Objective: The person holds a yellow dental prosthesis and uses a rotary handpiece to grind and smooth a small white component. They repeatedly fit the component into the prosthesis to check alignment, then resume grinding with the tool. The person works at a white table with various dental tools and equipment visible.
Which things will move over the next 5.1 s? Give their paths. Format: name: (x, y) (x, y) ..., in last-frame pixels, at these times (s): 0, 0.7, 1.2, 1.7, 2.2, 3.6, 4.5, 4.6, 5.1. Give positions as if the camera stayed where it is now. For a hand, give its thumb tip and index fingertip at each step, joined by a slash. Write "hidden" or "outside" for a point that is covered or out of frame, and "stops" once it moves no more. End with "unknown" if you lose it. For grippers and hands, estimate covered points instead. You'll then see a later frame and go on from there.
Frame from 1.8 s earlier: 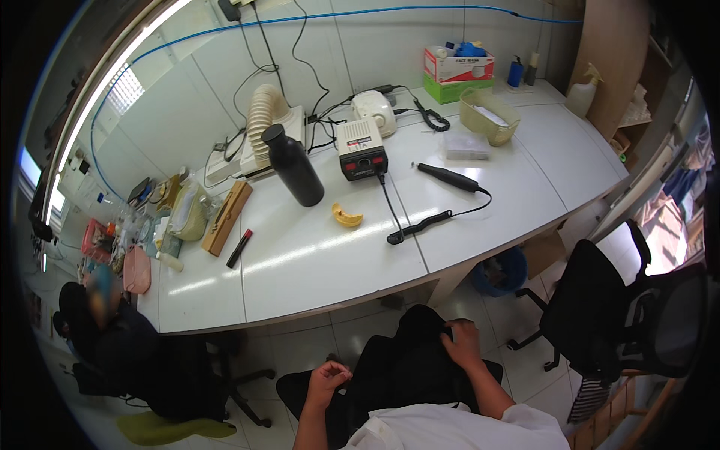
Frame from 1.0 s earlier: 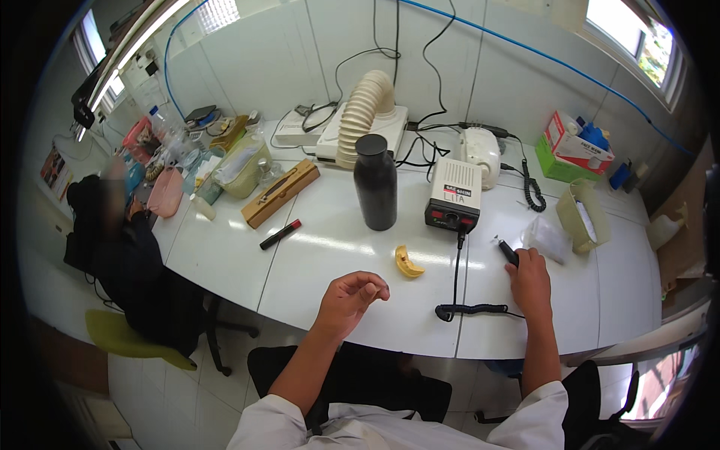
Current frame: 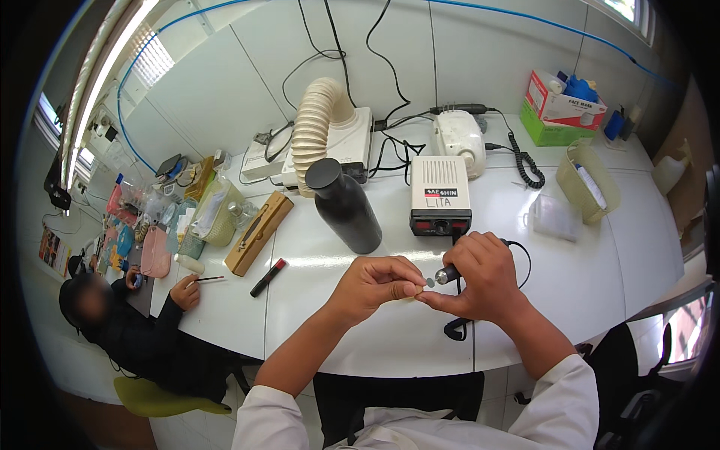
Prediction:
black rotary handpiece: (465, 264) (468, 276) (466, 279) (467, 278) (465, 280) (465, 280) (465, 278) (465, 279) (466, 273)
small white dental component: (420, 292) (417, 301) stops
left hand: (413, 290)/(417, 283) (411, 307)/(408, 296) (413, 306)/(409, 298) (413, 310)/(408, 298) (412, 314)/(411, 302) (416, 305)/(414, 300) (414, 310)/(414, 302) (413, 310)/(413, 301) (414, 305)/(410, 297)
right hand: (422, 293)/(453, 271) (418, 305)/(457, 284) (418, 307)/(456, 288) (417, 307)/(457, 286) (415, 315)/(456, 289) (418, 312)/(455, 289) (418, 314)/(456, 287) stops

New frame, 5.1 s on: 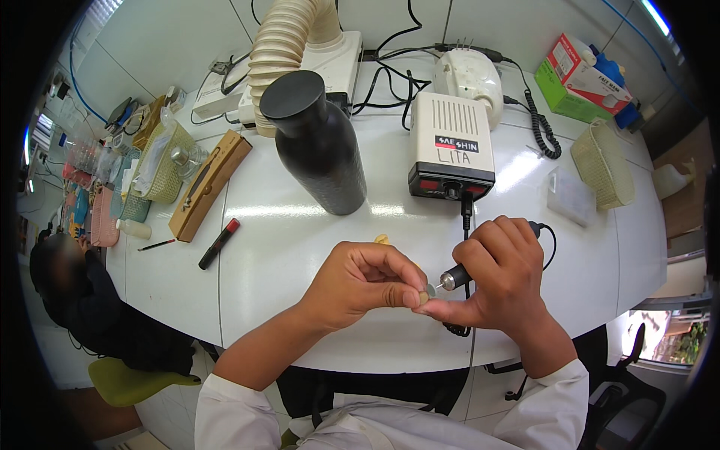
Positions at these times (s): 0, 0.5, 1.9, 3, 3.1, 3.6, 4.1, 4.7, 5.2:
black rotary handpiece: (486, 259) (484, 265) (482, 261) (500, 260) (534, 205) (521, 212) hidden hidden hidden
small white dental component: (423, 298) (424, 296) (420, 282) (414, 273) (397, 274) hidden hidden hidden hidden
left hand: (419, 301)/(412, 288) (419, 299)/(414, 287) (417, 286)/(419, 274) (405, 281)/(408, 266) (393, 279)/(396, 261) (244, 332)/(248, 324) (217, 356)/(219, 351) (192, 421)/(192, 417) outside
right hand: (417, 303)/(473, 269) (418, 303)/(470, 273) (440, 284)/(472, 266) (462, 255)/(487, 242) (515, 209)/(526, 195) (513, 219)/(519, 202) (562, 187)/(587, 172) (132, 401)/(129, 397) (127, 437)/(126, 437)

